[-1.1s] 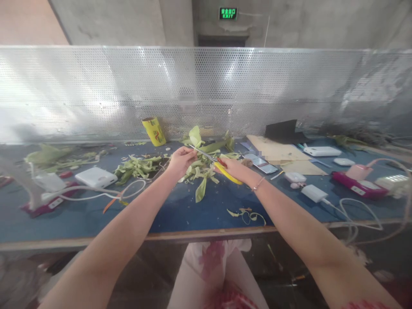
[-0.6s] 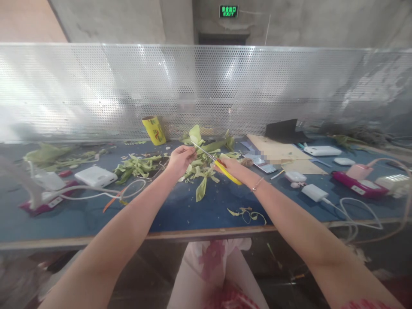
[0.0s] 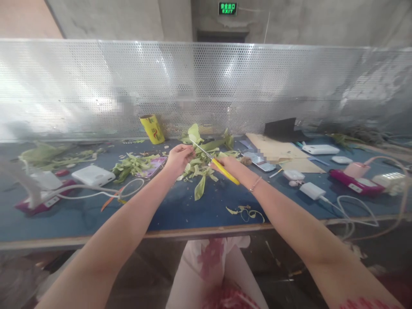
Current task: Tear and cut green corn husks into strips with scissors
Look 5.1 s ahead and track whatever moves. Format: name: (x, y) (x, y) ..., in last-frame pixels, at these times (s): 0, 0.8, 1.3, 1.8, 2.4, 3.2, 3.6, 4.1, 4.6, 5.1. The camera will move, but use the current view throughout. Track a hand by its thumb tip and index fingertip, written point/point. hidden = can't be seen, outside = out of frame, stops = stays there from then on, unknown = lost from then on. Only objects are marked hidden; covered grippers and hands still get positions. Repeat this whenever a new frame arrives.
yellow-handled scissors: (219, 166) (230, 172) stops
leaf-shaped corn husk bundle: (202, 181) (202, 181) (202, 181) (202, 181) (202, 181) (208, 164) (205, 159) (209, 156) (208, 153) (214, 157)
thin corn husk strip: (194, 149) (203, 154) (208, 158) (209, 157) (211, 152) (220, 148) (214, 153) hidden hidden hidden
left hand: (196, 147)/(189, 150) (204, 156)/(197, 154) (212, 164)/(206, 159) (211, 162)/(207, 158) (201, 162)/(204, 157) (209, 166)/(209, 163) (212, 166)/(210, 159) (212, 164)/(214, 157) stops
right hand: (208, 166)/(220, 173) (225, 163)/(230, 165) (212, 159)/(207, 159) (212, 159)/(208, 159) (216, 154)/(215, 153) (220, 147)/(219, 147) (214, 155)/(213, 154) stops

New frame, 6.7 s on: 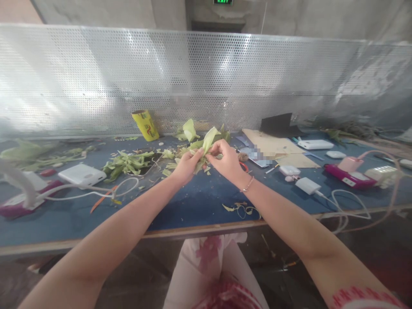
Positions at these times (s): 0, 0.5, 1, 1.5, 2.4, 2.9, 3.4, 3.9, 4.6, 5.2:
leaf-shaped corn husk bundle: (207, 146) (208, 146) (206, 147) (207, 147) (207, 153) (204, 161) (204, 153) (214, 151) (220, 155) (223, 156)
left hand: (205, 148)/(206, 158) (206, 149)/(207, 156) (206, 150)/(206, 154) (207, 148)/(203, 156) (204, 154)/(204, 154) (203, 161)/(208, 152) (205, 160)/(209, 154) (209, 158)/(208, 153) (217, 169)/(210, 161) (218, 173)/(212, 170)
right hand: (207, 156)/(214, 152) (208, 156)/(213, 154) (207, 157)/(210, 155) (207, 157)/(210, 155) (209, 155)/(211, 152) (210, 152)/(212, 150) (212, 151)/(215, 148) (220, 142)/(225, 142) (223, 142)/(231, 141) (226, 140)/(233, 140)

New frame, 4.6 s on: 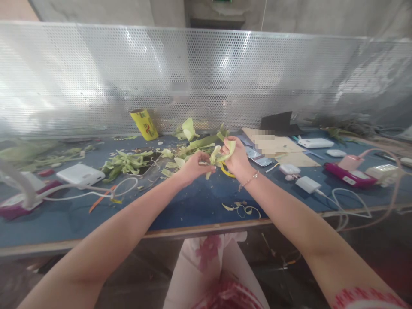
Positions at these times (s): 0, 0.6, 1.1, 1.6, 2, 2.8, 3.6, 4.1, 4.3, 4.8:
leaf-shaped corn husk bundle: (220, 154) (223, 155) (223, 154) (214, 156) (204, 147) (208, 146) (204, 146) (204, 144) (208, 146) (214, 149)
left hand: (216, 168)/(210, 160) (218, 172)/(212, 169) (216, 170)/(211, 166) (217, 171)/(216, 163) (204, 154)/(210, 152) (210, 151)/(205, 158) (203, 158)/(209, 152) (205, 160)/(207, 152) (210, 162)/(210, 156) (213, 163)/(209, 161)
right hand: (223, 141)/(231, 139) (225, 139)/(232, 139) (226, 137)/(233, 139) (223, 138)/(227, 138) (211, 147)/(212, 146) (207, 152)/(206, 150) (214, 145)/(218, 143) (212, 147)/(218, 143) (209, 151)/(214, 148) (215, 142)/(223, 140)

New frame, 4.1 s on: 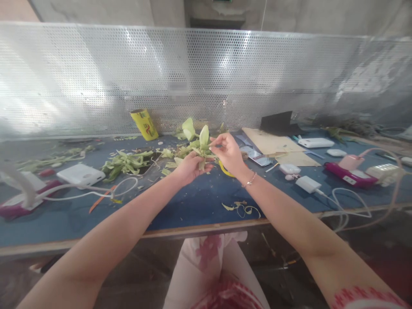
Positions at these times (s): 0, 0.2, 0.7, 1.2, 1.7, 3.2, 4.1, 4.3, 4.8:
leaf-shaped corn husk bundle: (204, 144) (208, 146) (214, 148) (215, 151) (216, 152) (207, 148) (210, 151) (210, 153) (208, 145)
left hand: (205, 160)/(207, 152) (210, 162)/(210, 156) (213, 163)/(209, 161) (215, 169)/(212, 165) (215, 162)/(214, 168) (211, 161)/(209, 153) (211, 155)/(210, 155) (211, 157)/(209, 160) (203, 154)/(204, 154)
right hand: (212, 147)/(218, 142) (209, 151)/(214, 147) (215, 141)/(223, 140) (216, 141)/(223, 139) (218, 139)/(225, 138) (212, 147)/(217, 141) (217, 141)/(222, 137) (217, 141)/(222, 137) (211, 147)/(217, 141)

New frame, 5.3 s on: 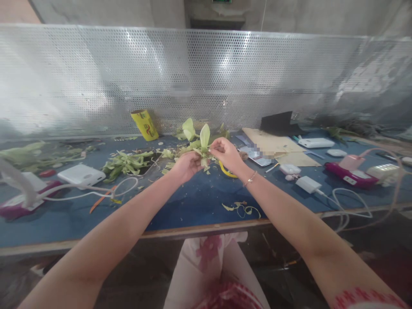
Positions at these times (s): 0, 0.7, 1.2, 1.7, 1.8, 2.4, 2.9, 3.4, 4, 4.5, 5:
left hand: (201, 159)/(205, 153) (210, 158)/(208, 153) (209, 154)/(206, 155) (205, 151)/(201, 155) (206, 152)/(202, 155) (206, 152)/(204, 152) (208, 156)/(207, 149) (209, 157)/(206, 150) (204, 150)/(202, 149) (205, 153)/(203, 154) (206, 150)/(206, 152)
right hand: (210, 150)/(213, 147) (213, 148)/(215, 148) (211, 149)/(214, 148) (209, 152)/(210, 152) (209, 153)/(210, 153) (208, 154)/(205, 154) (212, 152)/(212, 149) (209, 154)/(210, 151) (202, 157)/(205, 151) (204, 153)/(206, 155) (206, 150)/(207, 154)

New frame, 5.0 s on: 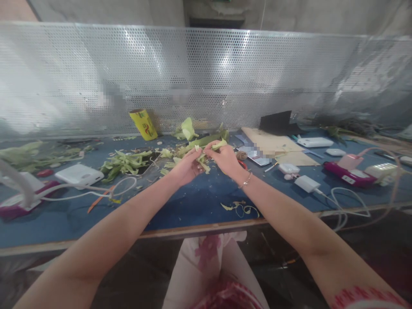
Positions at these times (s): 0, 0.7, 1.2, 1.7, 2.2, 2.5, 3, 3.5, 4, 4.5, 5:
left hand: (205, 149)/(205, 152) (208, 163)/(207, 154) (205, 151)/(202, 154) (205, 148)/(202, 153) (209, 156)/(202, 153) (208, 155)/(205, 151) (205, 151)/(202, 154) (204, 150)/(202, 152) (207, 154)/(201, 145) (205, 154)/(202, 147) (202, 155)/(202, 159)
right hand: (204, 149)/(205, 154) (204, 153)/(205, 155) (205, 150)/(207, 153) (206, 149)/(208, 151) (206, 151)/(207, 153) (207, 149)/(209, 152) (206, 152)/(209, 151) (207, 150)/(210, 150) (209, 149)/(210, 149) (209, 148)/(211, 148) (211, 148)/(213, 147)

